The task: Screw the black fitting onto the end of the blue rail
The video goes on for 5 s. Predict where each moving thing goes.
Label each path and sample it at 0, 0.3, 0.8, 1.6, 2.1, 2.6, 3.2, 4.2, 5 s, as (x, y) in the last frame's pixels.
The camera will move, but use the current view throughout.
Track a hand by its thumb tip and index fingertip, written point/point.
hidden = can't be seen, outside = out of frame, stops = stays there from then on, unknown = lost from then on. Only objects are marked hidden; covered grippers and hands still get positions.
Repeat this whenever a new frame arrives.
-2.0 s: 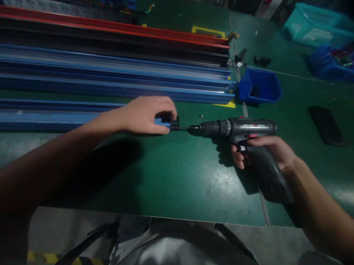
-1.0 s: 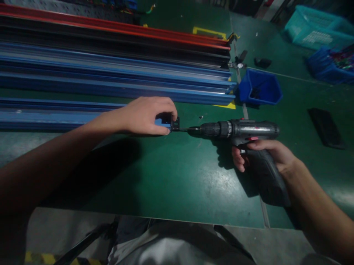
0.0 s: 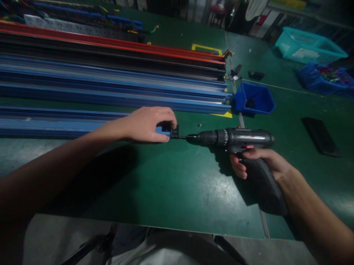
right hand: (244, 155)/(236, 162) (245, 156)/(237, 162) (244, 155)/(234, 161) (244, 152)/(226, 159) (245, 155)/(231, 160) (245, 155)/(232, 160) (244, 155)/(231, 160) (243, 154)/(232, 160) (246, 157)/(235, 162)

